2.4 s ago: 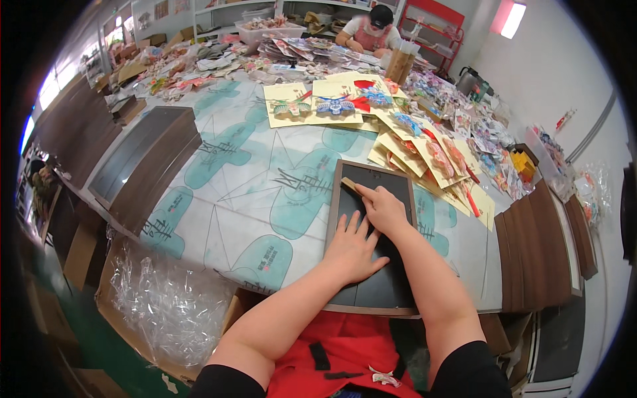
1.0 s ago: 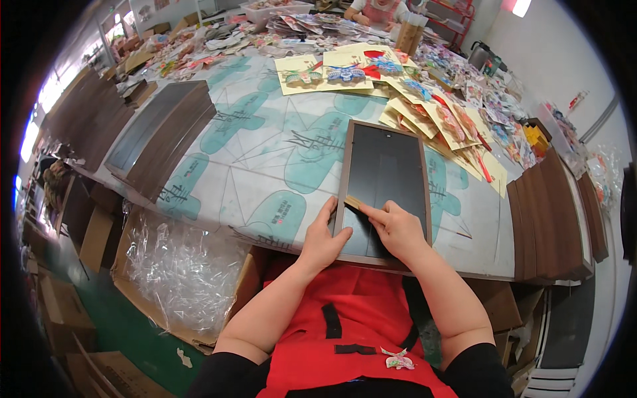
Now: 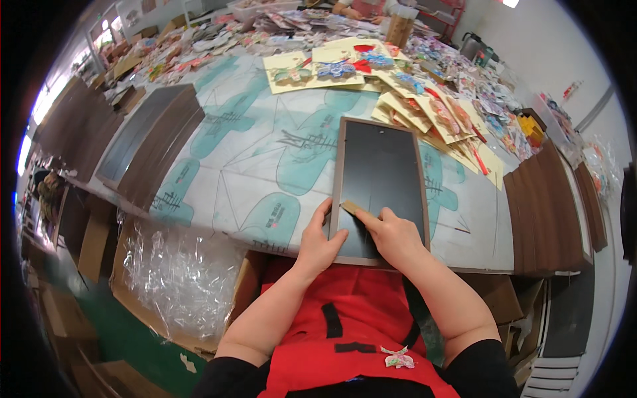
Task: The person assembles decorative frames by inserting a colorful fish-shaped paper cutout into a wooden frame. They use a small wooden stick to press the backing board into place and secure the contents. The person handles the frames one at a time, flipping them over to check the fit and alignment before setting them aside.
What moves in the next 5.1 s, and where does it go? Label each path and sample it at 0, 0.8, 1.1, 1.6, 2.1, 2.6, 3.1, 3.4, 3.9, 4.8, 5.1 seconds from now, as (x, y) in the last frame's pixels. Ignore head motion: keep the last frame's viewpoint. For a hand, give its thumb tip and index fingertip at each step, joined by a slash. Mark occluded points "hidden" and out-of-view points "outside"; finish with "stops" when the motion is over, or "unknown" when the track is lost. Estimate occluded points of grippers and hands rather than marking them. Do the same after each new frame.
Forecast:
flat wooden stick: (355, 211) (424, 175) (423, 172) (412, 170) (432, 223) (419, 218) (430, 187) (432, 180) (421, 258) (435, 227) (462, 218)
left hand: (344, 231)/(329, 200) (342, 233)/(330, 204) (343, 235)/(331, 205) (341, 234)/(330, 205) (340, 232)/(329, 202) (339, 233)/(329, 203) (337, 232)/(327, 201) (338, 234)/(328, 204) (391, 255)/(406, 240) (377, 244)/(390, 225) (333, 201)/(324, 179)
right hand: (372, 228)/(361, 212) (430, 183)/(428, 179) (427, 185)/(428, 183) (408, 194)/(413, 179) (435, 233)/(434, 213) (418, 251)/(422, 221) (430, 195)/(426, 181) (431, 189)/(429, 173) (424, 264)/(419, 253) (435, 234)/(432, 226) (427, 205)/(427, 192)

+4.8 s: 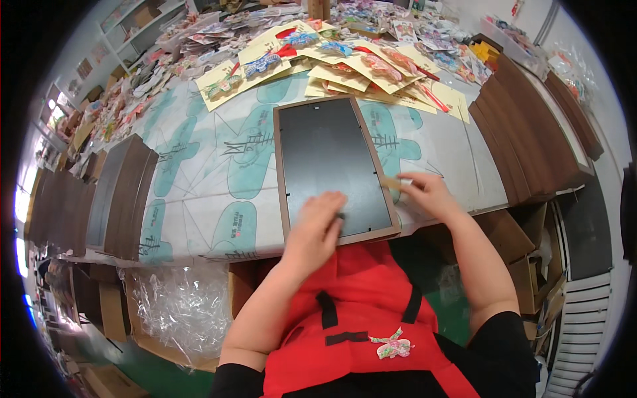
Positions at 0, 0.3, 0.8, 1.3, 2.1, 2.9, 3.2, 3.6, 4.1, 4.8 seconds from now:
flat wooden stick: (396, 185) (428, 168) stops
left hand: (337, 221)/(344, 197) (287, 191)/(274, 173) (291, 190)/(279, 173) (291, 192)/(281, 172) (293, 195)/(281, 175) (295, 194)/(283, 175) (293, 191)/(283, 172) (291, 196)/(280, 170) (292, 195)/(281, 171) (289, 188)/(280, 169)
right hand: (405, 191)/(400, 183) (387, 164)/(385, 150) (379, 174)/(376, 155) (379, 162)/(375, 147) (360, 129)/(366, 120) (362, 126)/(365, 121) (361, 133)/(364, 123) (377, 223)/(387, 177) stops

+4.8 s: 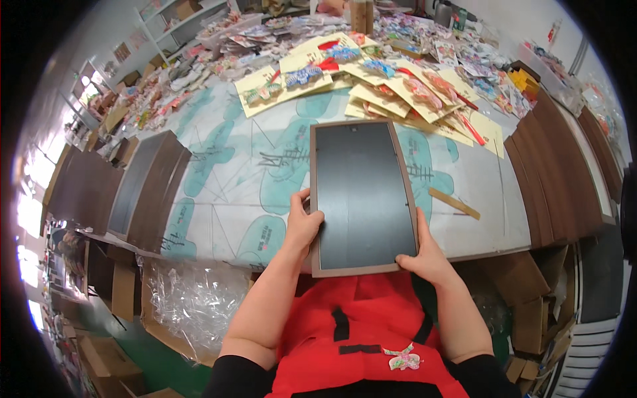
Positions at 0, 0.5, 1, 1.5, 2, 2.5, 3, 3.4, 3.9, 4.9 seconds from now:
wooden frame with fish cutout: (361, 197) (356, 198) (352, 200) (345, 207) (348, 219) (360, 214) (367, 173) (359, 178) (384, 178) (605, 149)
left hand: (320, 209)/(312, 188) (314, 152)/(314, 140) (329, 131)/(321, 122) (334, 132)/(330, 131) (316, 151)/(309, 149) (245, 128)/(254, 122) (297, 196)/(294, 178) (330, 133)/(287, 94) (396, 185)/(384, 134) (264, 248)/(260, 227)

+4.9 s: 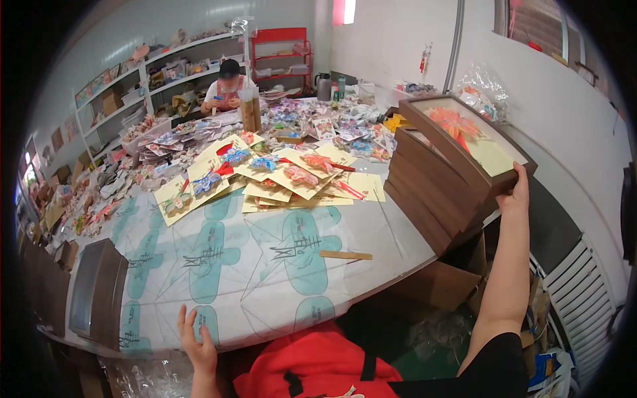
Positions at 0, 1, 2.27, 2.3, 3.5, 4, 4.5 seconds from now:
wooden frame with fish cutout: (466, 141) (454, 147) stops
empty wooden frame: (92, 289) (92, 289) (87, 288) (88, 286) (200, 276) (254, 299) (252, 297)
clear plastic wrap: hidden hidden (85, 289) (87, 287) (201, 275) (254, 299) (251, 297)
left hand: (202, 330)/(195, 312) (207, 338)/(203, 324) (113, 339)/(89, 325) (115, 338)/(92, 322) (173, 324)/(151, 314) (219, 353)/(211, 348) (214, 354)/(199, 335)
right hand: (515, 160)/(507, 160) (485, 192)/(513, 185) (424, 243)/(435, 230) (423, 244)/(434, 231) (403, 265)/(406, 256) (405, 253)/(408, 255) (405, 247)/(410, 246)

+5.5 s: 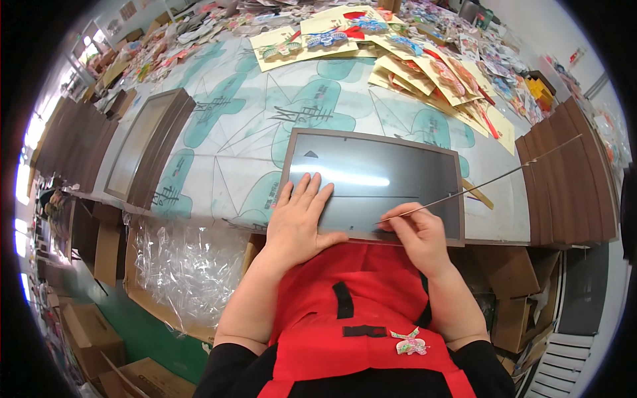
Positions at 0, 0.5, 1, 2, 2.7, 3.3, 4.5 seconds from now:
empty wooden frame: (373, 186) (373, 186) (373, 186) (388, 188) (385, 187) (379, 186) (372, 186)
long thin metal blade: (483, 184) (467, 185) (477, 190) (506, 186) (506, 193) stops
clear plastic wrap: (373, 186) (373, 186) (373, 186) (387, 190) (391, 202) (401, 200) (216, 191)
left hand: (341, 232)/(327, 184) (342, 242)/(329, 183) (341, 241)/(328, 182) (359, 249)/(365, 221) (384, 248)/(395, 224) (397, 244)/(407, 214) (158, 231)/(146, 224)
right hand: (395, 218)/(388, 218) (374, 223)/(370, 225) (388, 227)/(385, 226) (500, 223)/(505, 209) (401, 245)/(415, 215) (455, 213)/(458, 207) (459, 204)/(461, 187)

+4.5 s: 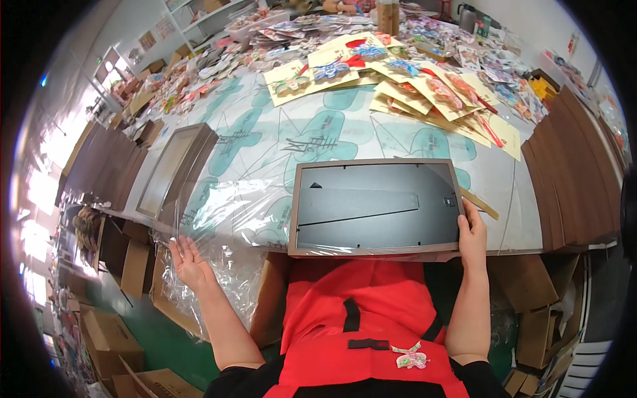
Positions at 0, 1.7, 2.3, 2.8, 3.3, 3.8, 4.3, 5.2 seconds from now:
empty wooden frame: (377, 207) (373, 213) (373, 212) (371, 213) (418, 148) (517, 147) (514, 131) (367, 183)
clear plastic wrap: (237, 214) (269, 241) (268, 238) (291, 242) (347, 147) (439, 204) (293, 235) (230, 276)
left hand: (185, 246)/(174, 240) (311, 271)/(307, 252) (308, 266)/(303, 262) (326, 270)/(325, 267) (409, 224)/(422, 193) (413, 240)/(415, 235) (232, 252)/(234, 254) (260, 286)/(252, 279)
right hand: (461, 217)/(463, 200) (391, 243)/(394, 221) (392, 242)/(395, 220) (384, 256)/(393, 222) (437, 255)/(458, 189) (497, 213)/(512, 196) (559, 185)/(551, 172) (393, 236)/(379, 210)

